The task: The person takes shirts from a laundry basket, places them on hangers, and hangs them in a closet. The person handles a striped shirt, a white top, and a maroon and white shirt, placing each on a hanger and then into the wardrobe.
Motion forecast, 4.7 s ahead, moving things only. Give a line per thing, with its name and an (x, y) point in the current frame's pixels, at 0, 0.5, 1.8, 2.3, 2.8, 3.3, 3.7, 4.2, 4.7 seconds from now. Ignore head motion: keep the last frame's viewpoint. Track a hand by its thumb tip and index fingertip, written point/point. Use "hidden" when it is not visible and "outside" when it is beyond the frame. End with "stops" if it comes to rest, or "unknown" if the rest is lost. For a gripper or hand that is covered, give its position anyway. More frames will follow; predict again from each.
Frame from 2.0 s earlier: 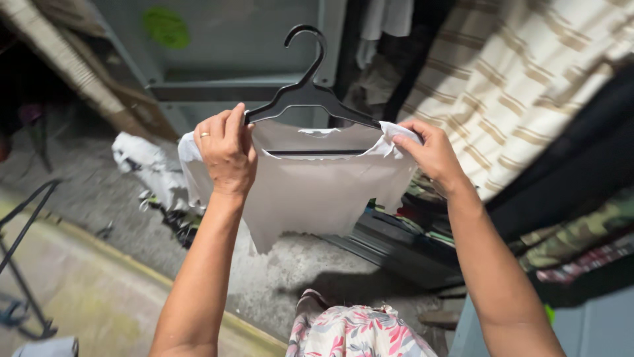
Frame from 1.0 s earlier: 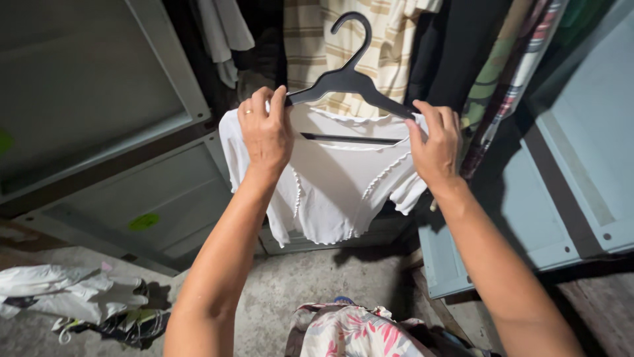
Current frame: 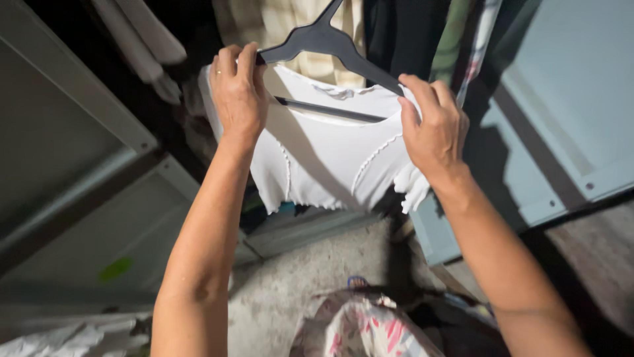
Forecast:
white short-sleeved top: (322, 157) (339, 147) (357, 162) (352, 39) (350, 8) outside outside outside outside
black plastic hanger: (320, 40) outside outside outside outside outside outside outside outside
left hand: (260, 64)/(254, 42) (263, 26)/outside (323, 60)/(314, 58) outside outside outside outside outside outside
right hand: (403, 99)/(403, 77) (401, 65)/(401, 37) (447, 43)/(448, 6) outside outside unknown

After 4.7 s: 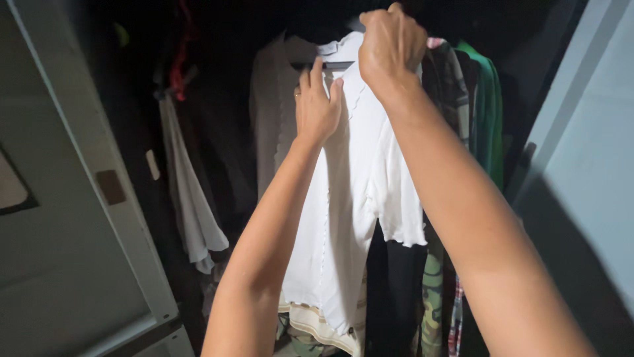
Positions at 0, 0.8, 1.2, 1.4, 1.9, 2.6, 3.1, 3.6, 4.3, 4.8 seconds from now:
white short-sleeved top: (339, 183) (344, 158) (332, 160) (346, 185) (332, 192) (320, 209) (320, 209) (320, 209) hidden hidden
black plastic hanger: (342, 30) (331, 58) hidden hidden hidden hidden hidden hidden hidden hidden
left hand: (340, 82)/(318, 57) (359, 178)/(336, 158) (277, 228)/(274, 227) (253, 250)/(251, 250) (300, 254)/(273, 244) (322, 271)/(292, 247) (266, 328)/(231, 303) outside unknown
right hand: (374, 27)/(369, 14) (373, 75)/(392, 41) (375, 172)/(382, 171) (408, 165)/(413, 154) (396, 191)/(412, 180) (338, 255)/(344, 235) (278, 311)/(278, 277) outside outside unknown

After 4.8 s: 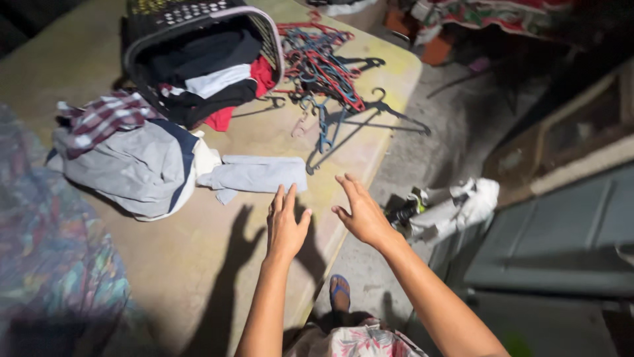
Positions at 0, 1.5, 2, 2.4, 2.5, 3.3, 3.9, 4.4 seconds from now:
dark navy garment: (198, 55) (198, 55) (198, 55) (198, 55) (198, 55) (199, 53) (202, 70) (205, 99)
left hand: (309, 211)/(292, 183) (226, 113)/(209, 97) (233, 92)/(219, 75) (234, 73)/(224, 61) (232, 71)/(222, 58) (233, 65)/(226, 58) (262, 109)/(261, 115) (224, 102)/(199, 115)
right hand: (333, 209)/(339, 175) (249, 123)/(244, 94) (250, 108)/(245, 79) (255, 99)/(251, 71) (258, 99)/(254, 72) (252, 84)/(246, 59) (243, 75)/(247, 69) (243, 127)/(237, 124)

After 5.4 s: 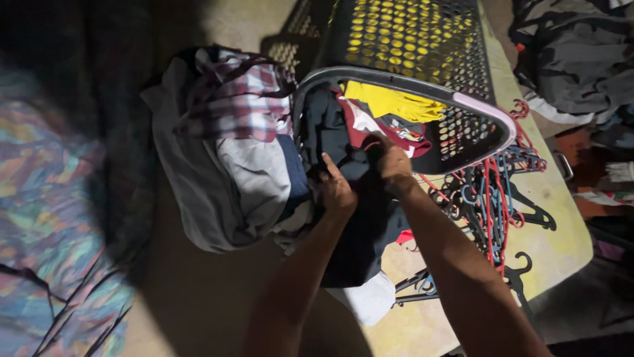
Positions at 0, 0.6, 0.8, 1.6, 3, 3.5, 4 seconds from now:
dark navy garment: (352, 203) (331, 229) (291, 253) (153, 328) stops
maroon and white collared shirt: (381, 129) (394, 139) (407, 171) (395, 286) outside outside outside
left hand: (347, 183)/(323, 153) (342, 192)/(334, 155) (271, 151)/(288, 107) (345, 258)/(346, 217) outside outside/(365, 336) outside
right hand: (381, 155)/(381, 131) (410, 160)/(407, 159) (434, 164)/(429, 159) outside (415, 352)/(409, 340) outside outside

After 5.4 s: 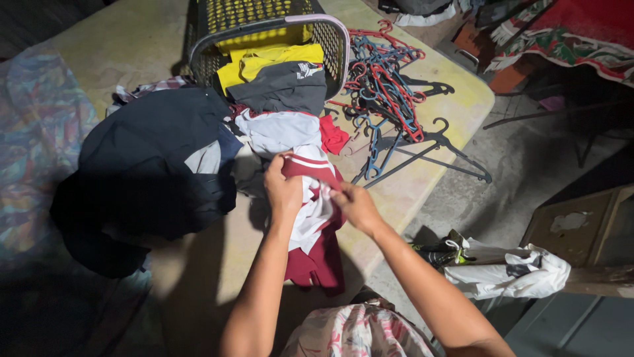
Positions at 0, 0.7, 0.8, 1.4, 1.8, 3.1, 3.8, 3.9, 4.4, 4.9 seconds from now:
maroon and white collared shirt: (312, 213) (358, 185) (362, 188) (333, 184) (333, 210) (306, 207) (313, 208) (310, 208) (325, 209) (325, 221)
left hand: (298, 161)/(294, 150) (302, 160)/(310, 136) (324, 176)/(321, 147) (278, 128)/(273, 120) (338, 153)/(336, 141) (265, 131)/(271, 125) (269, 132)/(276, 126) (263, 134)/(269, 127) (291, 170)/(293, 157) (316, 186)/(317, 172)
right hand: (333, 192)/(336, 191) (387, 105)/(385, 113) (395, 107)/(392, 116) (388, 110)/(389, 112) (344, 155)/(344, 149) (318, 213)/(313, 189) (330, 194)/(326, 183) (347, 185)/(346, 180) (394, 168)/(394, 165) (362, 188)/(361, 176)

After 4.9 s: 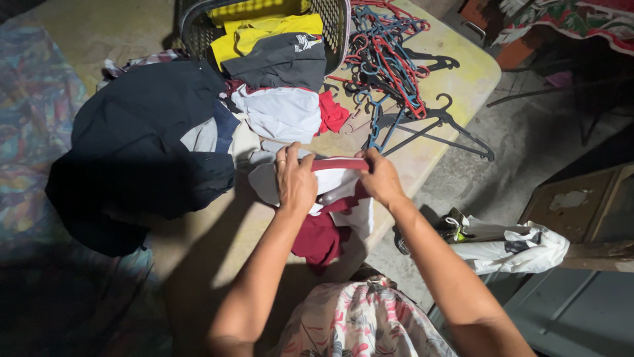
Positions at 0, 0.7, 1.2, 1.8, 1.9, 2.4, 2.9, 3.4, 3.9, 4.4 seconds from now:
maroon and white collared shirt: (322, 203) (318, 198) (324, 168) (323, 182) (325, 180) (325, 165) (327, 168) (325, 177) (328, 181) (339, 188)
blue plastic hanger: (383, 124) (383, 124) (383, 124) (383, 124) (383, 124) (383, 124) (355, 64) (350, 37) (403, 66) (470, 125)
left hand: (312, 168)/(313, 153) (300, 158)/(300, 145) (298, 109)/(303, 103) (313, 140)/(314, 136) (314, 138)/(315, 134) (317, 134)/(319, 126) (341, 124)/(339, 119) (334, 139)/(336, 133) (325, 145)/(327, 140) (328, 138)/(335, 132)
right hand: (359, 170)/(359, 158) (348, 189)/(348, 176) (374, 133)/(380, 127) (363, 166)/(366, 160) (364, 159)/(365, 156) (362, 139)/(359, 140) (367, 145)/(366, 146) (377, 147)/(376, 138) (410, 162)/(408, 158) (425, 170)/(416, 165)

